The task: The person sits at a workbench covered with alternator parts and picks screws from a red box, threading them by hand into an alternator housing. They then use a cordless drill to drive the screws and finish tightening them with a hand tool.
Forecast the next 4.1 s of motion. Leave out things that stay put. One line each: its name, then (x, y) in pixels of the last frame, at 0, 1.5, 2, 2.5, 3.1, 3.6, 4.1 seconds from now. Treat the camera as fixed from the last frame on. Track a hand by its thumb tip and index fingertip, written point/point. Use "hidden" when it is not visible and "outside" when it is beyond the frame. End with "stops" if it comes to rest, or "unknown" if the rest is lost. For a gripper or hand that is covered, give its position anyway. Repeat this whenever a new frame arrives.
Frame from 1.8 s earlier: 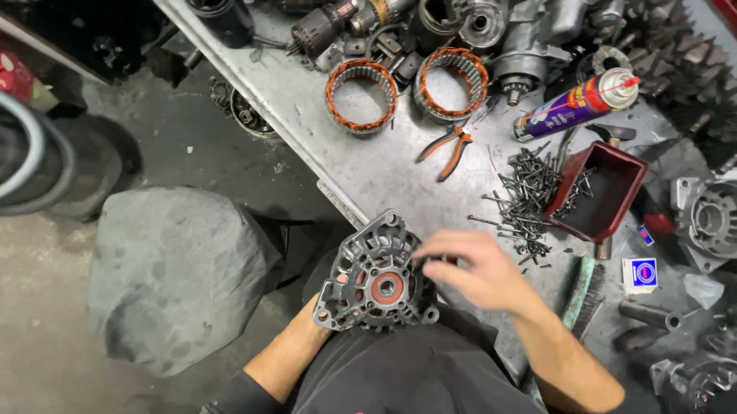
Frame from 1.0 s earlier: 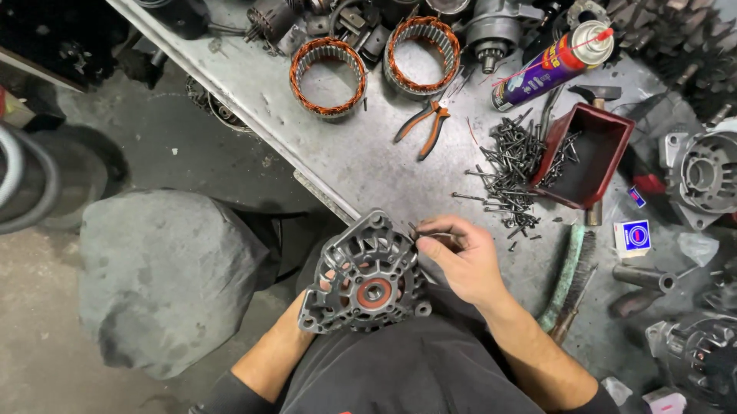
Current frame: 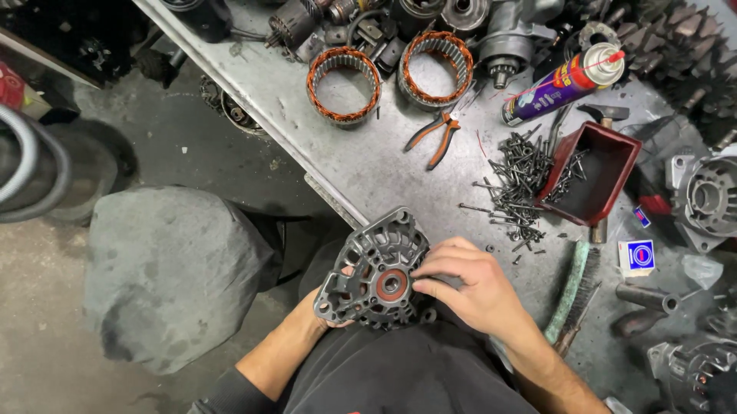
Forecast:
grey alternator housing with red bearing: (375, 275) (371, 212) (358, 216) (375, 235) (405, 215) (412, 215) (404, 216)
small dark screw: (378, 113) (378, 113) (378, 91) (404, 144) (458, 256) (462, 248) hidden
left hand: (352, 272)/(371, 276) (350, 217)/(369, 207) (330, 222)/(346, 219) (345, 216)/(365, 218) (383, 218)/(394, 224) (392, 216)/(413, 227) (389, 216)/(416, 212)
right hand: (419, 288)/(419, 274) (397, 127)/(401, 111) (381, 97)/(390, 92) (435, 190)/(430, 169) (457, 256)/(472, 256) (455, 253)/(467, 253) (432, 277)/(447, 244)

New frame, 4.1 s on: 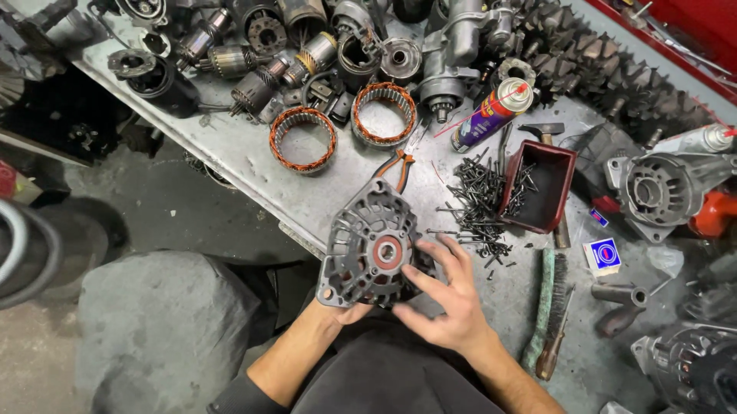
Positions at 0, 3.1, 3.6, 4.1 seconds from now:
grey alternator housing with red bearing: (374, 250) hidden (385, 256) (396, 282)
red cordless drill: (714, 215) outside outside (596, 400)
right hand: (401, 302)/(407, 268) outside outside (537, 395)/(530, 372)

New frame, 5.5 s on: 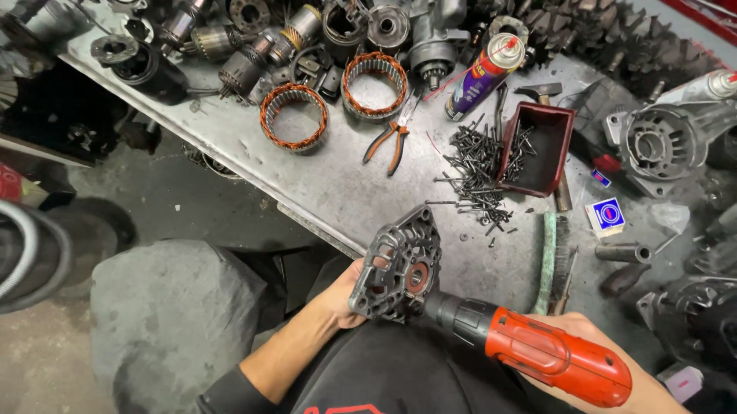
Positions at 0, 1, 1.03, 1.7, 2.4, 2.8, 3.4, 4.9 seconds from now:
grey alternator housing with red bearing: (398, 268) (407, 274) (408, 275) (413, 274) (413, 280) (413, 286) (406, 287) (410, 282)
red cordless drill: (536, 348) (538, 370) (539, 371) (582, 350) (576, 349) (572, 355) (579, 347) (556, 354)
left hand: (391, 269)/(406, 259) (397, 275)/(412, 278) (398, 277)/(413, 278) (405, 278)/(423, 279) (411, 292)/(427, 292) (410, 309)/(422, 300) (380, 268)/(404, 283) (387, 309)/(424, 283)
right hand: (517, 372)/(506, 345) (532, 393)/(508, 355) (532, 393)/(508, 355) (561, 386)/(558, 337) (547, 379)/(531, 351) (545, 381)/(530, 355) (556, 378)/(546, 337) (545, 372)/(531, 333)

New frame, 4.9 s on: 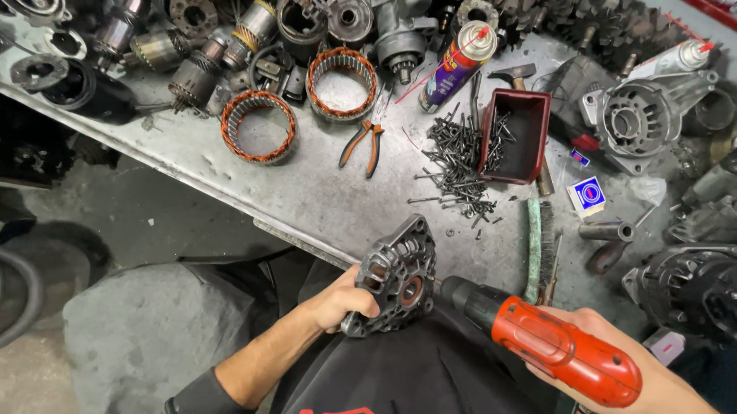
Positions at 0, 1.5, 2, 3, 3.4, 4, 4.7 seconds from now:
grey alternator housing with red bearing: (393, 278) (389, 265) (390, 266) (384, 270) stops
red cordless drill: (544, 339) (541, 338) (543, 343) (517, 354) (513, 350) (511, 348) (508, 346)
left hand: (371, 310)/(408, 277) (366, 282)/(392, 264) (368, 283)/(396, 268) (358, 291)/(396, 262) (357, 288)/(394, 264) stops
right hand: (534, 357)/(518, 319) (540, 381)/(523, 340) (536, 384)/(524, 345) (513, 375)/(483, 349) (508, 379)/(488, 356) stops

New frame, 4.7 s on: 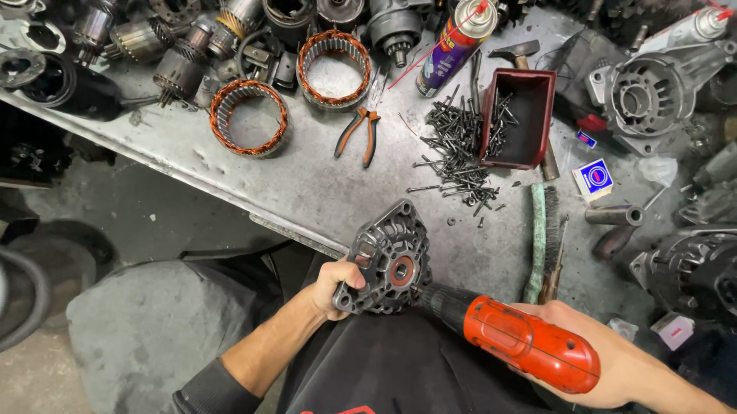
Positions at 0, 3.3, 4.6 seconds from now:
grey alternator housing with red bearing: (386, 261) hidden (398, 218)
red cordless drill: (516, 337) (736, 147) (736, 147)
brown-handled screwdriver: (554, 274) (569, 293) (517, 251)
right hand: (514, 373)/(496, 351) (569, 300)/(576, 306) (527, 270)/(541, 245)

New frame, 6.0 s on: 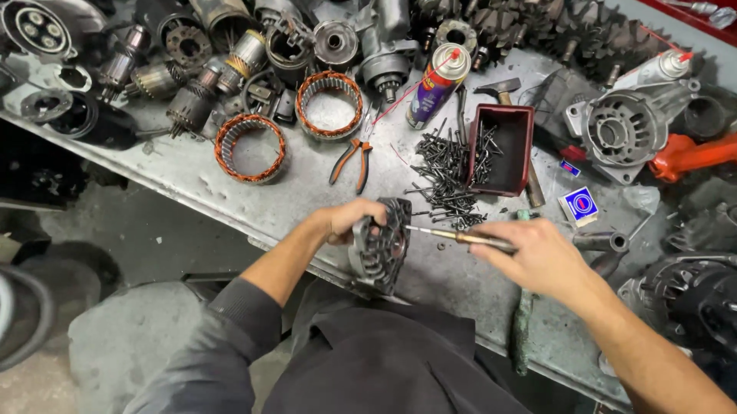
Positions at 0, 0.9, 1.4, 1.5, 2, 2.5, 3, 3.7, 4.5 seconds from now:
brown-handled screwdriver: (470, 238) (416, 197) (410, 196) (406, 193) (407, 188) (408, 184) (409, 195) (404, 192) (372, 205)
left hand: (383, 225)/(384, 232) (369, 202)/(358, 200) (401, 267)/(369, 205) (407, 268)/(369, 203) (409, 268)/(365, 197) (408, 265)/(365, 197) (408, 261)/(362, 195) (391, 263)/(370, 225) (393, 255)/(353, 208)
right hand: (476, 252)/(475, 231) (416, 165)/(409, 182) (424, 172)/(397, 190) (420, 172)/(395, 194) (409, 164)/(404, 194) (404, 160)/(406, 189) (437, 159)/(413, 201) (405, 165)/(406, 197) (361, 187)/(380, 217)

